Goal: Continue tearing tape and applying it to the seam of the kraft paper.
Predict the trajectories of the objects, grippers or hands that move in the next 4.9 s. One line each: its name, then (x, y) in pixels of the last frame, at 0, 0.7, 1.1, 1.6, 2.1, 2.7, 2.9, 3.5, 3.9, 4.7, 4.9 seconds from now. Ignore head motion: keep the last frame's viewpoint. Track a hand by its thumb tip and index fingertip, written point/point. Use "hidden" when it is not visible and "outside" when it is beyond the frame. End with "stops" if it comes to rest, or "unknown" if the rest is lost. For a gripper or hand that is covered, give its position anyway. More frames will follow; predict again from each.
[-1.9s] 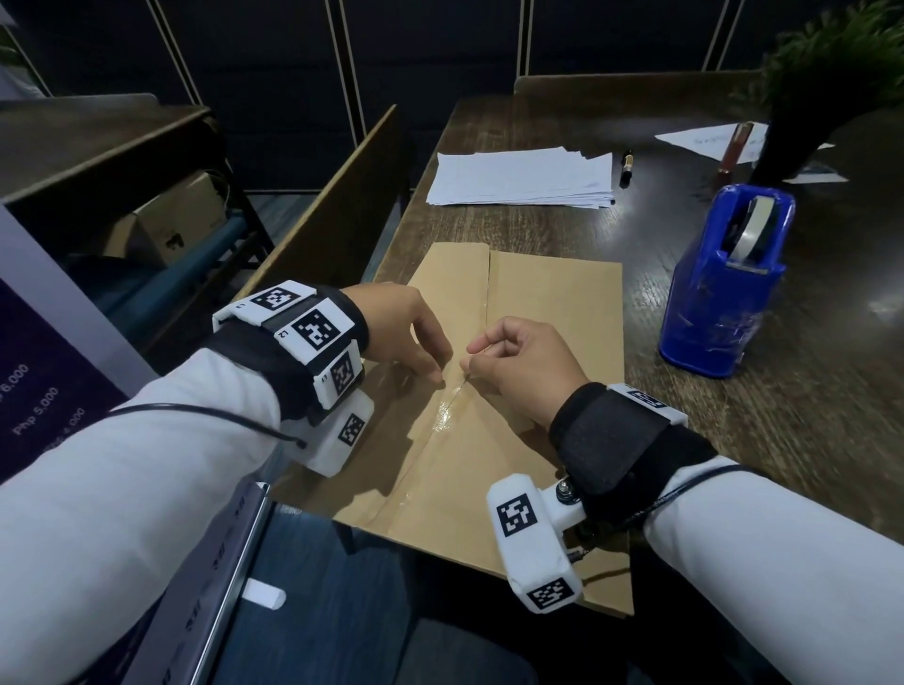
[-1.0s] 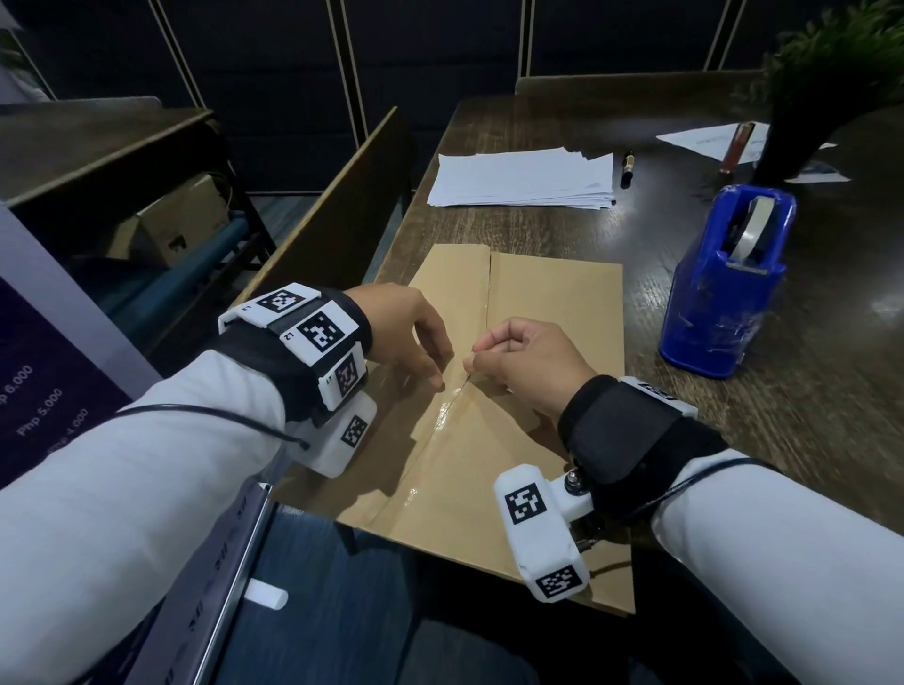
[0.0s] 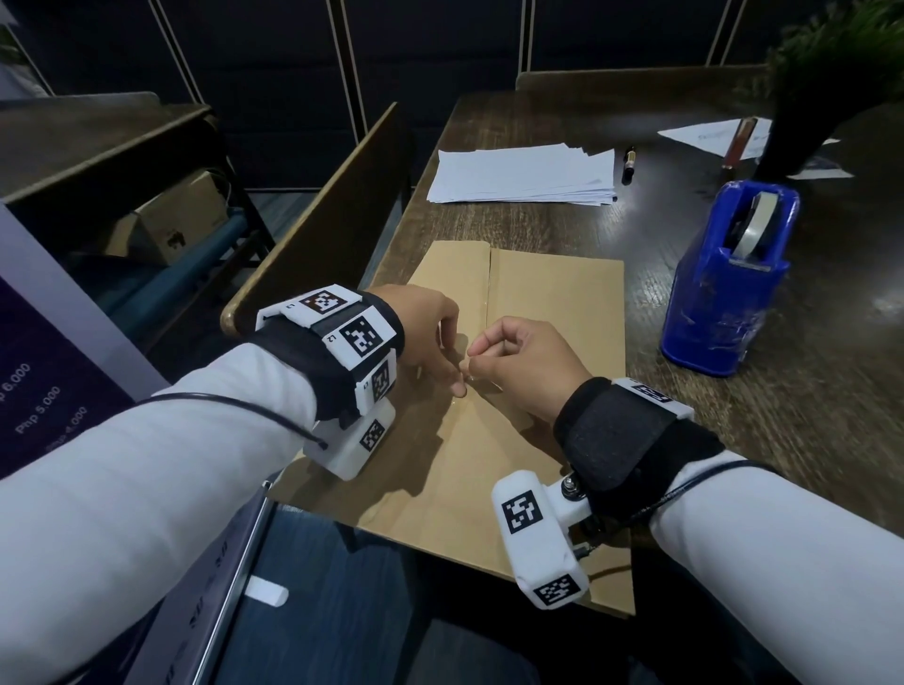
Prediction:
left hand: (467, 394)/(448, 349) (466, 393)/(453, 344) (465, 393)/(454, 345) (466, 392)/(454, 344) (461, 399)/(455, 347) (461, 397)/(456, 346) (461, 398)/(455, 344) (451, 402)/(455, 344) (452, 404)/(456, 347) (441, 399)/(455, 329) (442, 402)/(457, 330)
right hand: (469, 364)/(468, 355) (467, 368)/(471, 345) (467, 368)/(470, 347) (464, 369)/(481, 325) (448, 365)/(489, 355) (454, 376)/(498, 355) (459, 371)/(490, 356) (438, 393)/(494, 361) (465, 372)/(493, 360) (453, 384)/(501, 338) (466, 366)/(495, 335)

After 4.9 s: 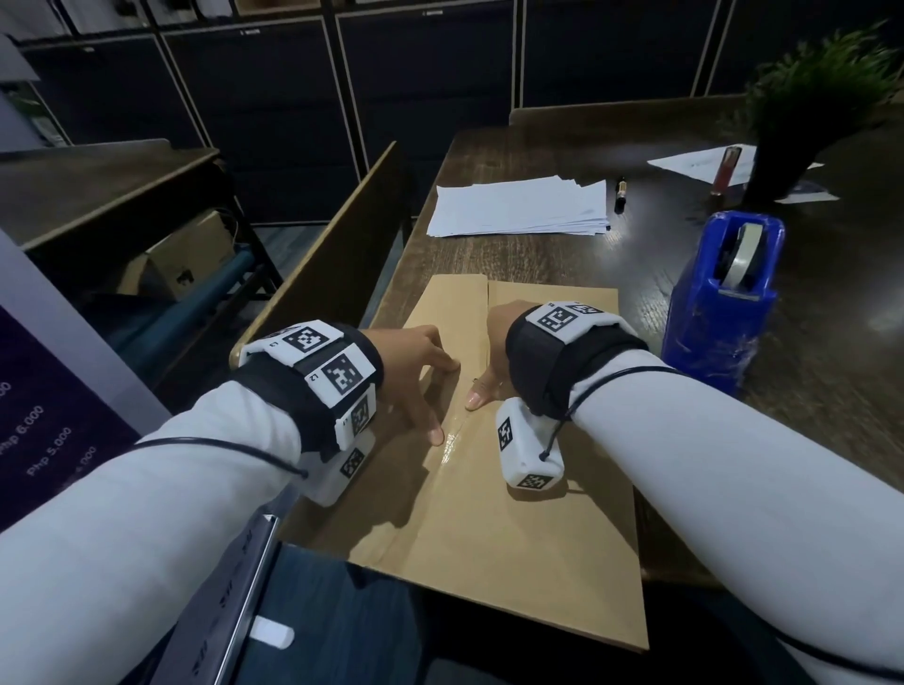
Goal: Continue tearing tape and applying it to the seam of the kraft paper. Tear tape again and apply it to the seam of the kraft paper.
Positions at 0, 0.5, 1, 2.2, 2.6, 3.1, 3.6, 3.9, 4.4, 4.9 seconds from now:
clear tape strip: hidden hidden hidden hidden hidden hidden (749, 286) (750, 296) (741, 304) (740, 305)
left hand: (446, 436)/(458, 363) (426, 444)/(453, 369) (458, 367)/(482, 336) (727, 250)/(686, 281) (751, 262)/(726, 283) (773, 257)/(720, 284) (746, 292)/(741, 310) (748, 305)/(747, 319) (751, 314)/(746, 330) (741, 318)/(731, 331)
right hand: (469, 398)/(496, 367) (481, 367)/(522, 360) (560, 300)/(562, 282) (753, 181)/(748, 209) (752, 187)/(735, 249) (762, 181)/(750, 266) (761, 182)/(742, 251) (758, 185)/(742, 254) (754, 187)/(742, 248) (757, 189)/(745, 245)

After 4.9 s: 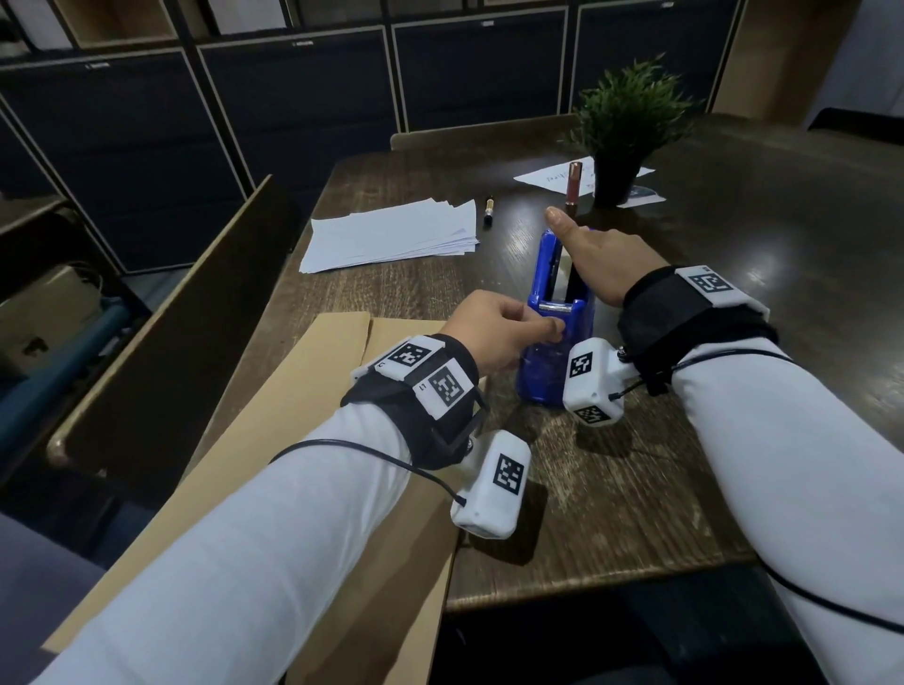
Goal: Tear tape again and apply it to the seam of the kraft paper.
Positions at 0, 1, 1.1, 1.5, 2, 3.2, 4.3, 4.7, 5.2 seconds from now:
kraft paper envelope: (307, 494) (307, 494) (307, 494) (307, 494) (307, 494) (323, 509) stops
clear tape strip: (555, 318) (378, 316) (372, 315) (359, 314) (345, 318) (324, 425) (324, 445) stops
left hand: (561, 329)/(549, 344) (371, 316)/(381, 319) (362, 318)/(373, 318) (356, 322)/(369, 321) (322, 336)/(364, 311) (281, 475)/(313, 426) (302, 448)/(315, 435) (312, 448)/(316, 434) (315, 449)/(311, 435)
right hand: (555, 211)/(569, 257) (404, 295)/(399, 297) (381, 300)/(380, 304) (360, 295)/(361, 305) (349, 326)/(353, 325) (320, 404)/(332, 418) (328, 421)/(340, 431) stops

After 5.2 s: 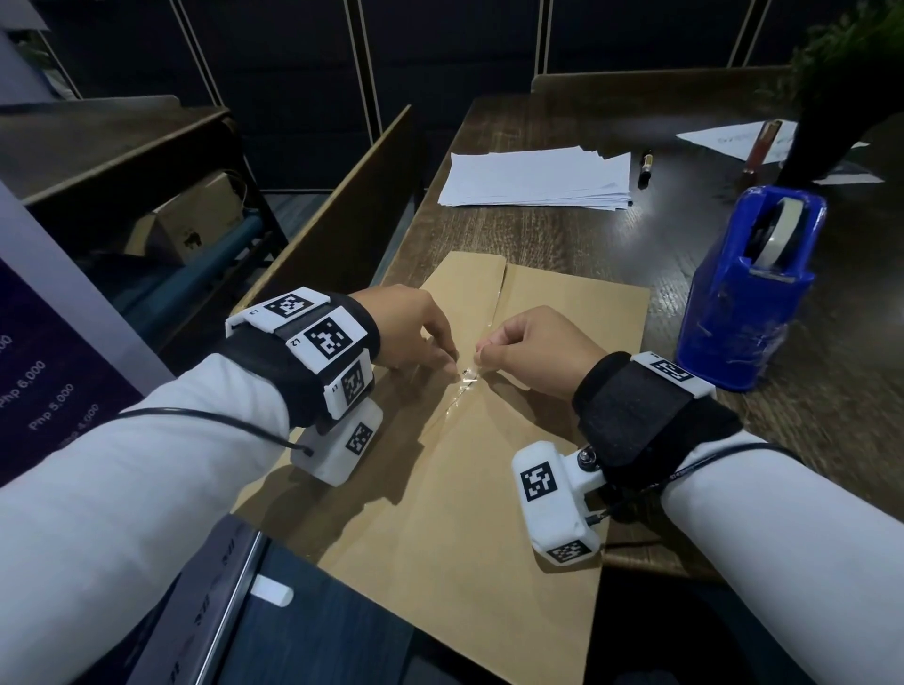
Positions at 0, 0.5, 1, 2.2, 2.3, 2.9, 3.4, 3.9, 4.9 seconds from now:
left hand: (460, 373)/(453, 360) (474, 386)/(445, 352) (475, 391)/(449, 349) (475, 389)/(454, 348) (474, 389)/(452, 348) (460, 397)/(445, 354) (461, 397)/(443, 356) (461, 398)/(444, 358) (463, 394)/(458, 328)
right hand: (478, 352)/(487, 364) (479, 352)/(484, 365) (477, 354)/(480, 365) (472, 368)/(507, 336) (471, 368)/(505, 335) (449, 386)/(503, 359) (465, 369)/(510, 352) (468, 377)/(514, 351) (447, 377)/(507, 344)

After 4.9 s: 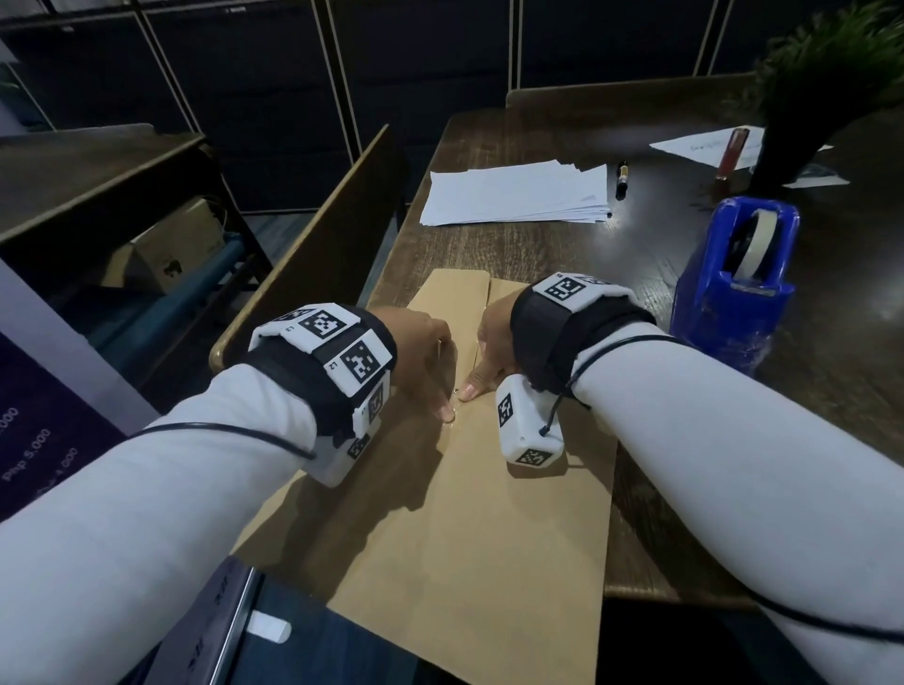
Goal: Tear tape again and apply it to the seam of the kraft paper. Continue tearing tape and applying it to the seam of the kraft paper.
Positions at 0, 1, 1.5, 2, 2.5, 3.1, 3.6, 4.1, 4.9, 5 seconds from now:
kraft paper envelope: (460, 451) (461, 452) (461, 467) (469, 468) (458, 471) (464, 499) (507, 466) stops
left hand: (455, 422)/(446, 352) (463, 412)/(446, 346) (457, 422)/(449, 352) (469, 416)/(444, 357) (459, 428)/(443, 361) (448, 428)/(441, 371) (595, 251)/(588, 255) (743, 240)/(716, 287) (767, 259)/(742, 286) (763, 260)/(746, 286)
right hand: (437, 406)/(496, 366) (462, 385)/(499, 361) (458, 375)/(501, 372) (462, 396)/(501, 374) (462, 389)/(500, 373) (464, 380)/(501, 378) (705, 218)/(698, 227) (775, 180)/(780, 230) (757, 170)/(759, 251) (759, 168)/(758, 252)

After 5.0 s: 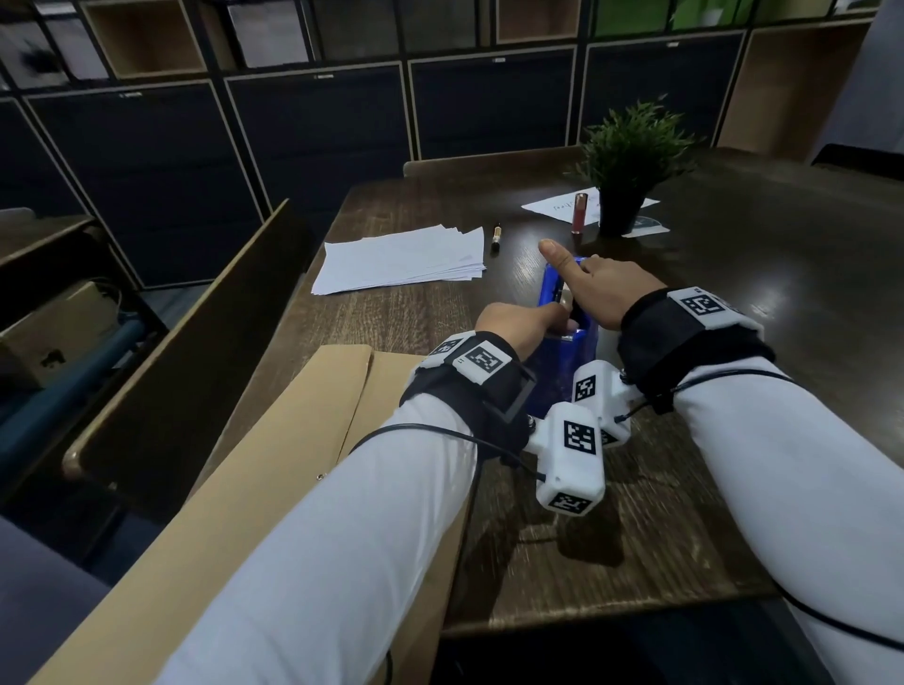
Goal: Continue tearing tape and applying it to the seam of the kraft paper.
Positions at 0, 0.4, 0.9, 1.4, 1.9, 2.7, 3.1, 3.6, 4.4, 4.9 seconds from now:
kraft paper envelope: (299, 528) (299, 528) (299, 528) (299, 528) (299, 528) (299, 528) (299, 528) (299, 528) (309, 538) (288, 555)
clear tape strip: hidden hidden (565, 328) (559, 345) (554, 349) (443, 338) (386, 317) (345, 327) (351, 406) (329, 453)
left hand: (568, 310)/(564, 331) (563, 293)/(559, 320) (569, 334)/(557, 342) (563, 350)/(565, 354) (559, 351)/(548, 374) (446, 341)/(446, 351) (361, 339)/(389, 322) (338, 351)/(361, 330) (322, 471)/(327, 413) (307, 482)/(314, 437)
right hand: (541, 243)/(573, 301) (540, 246)/(573, 310) (538, 248)/(581, 312) (532, 252)/(575, 314) (531, 254)/(577, 312) (508, 251)/(522, 240) (398, 298)/(397, 302) (348, 310)/(353, 317) (350, 388)/(363, 400) (331, 433)/(337, 438)

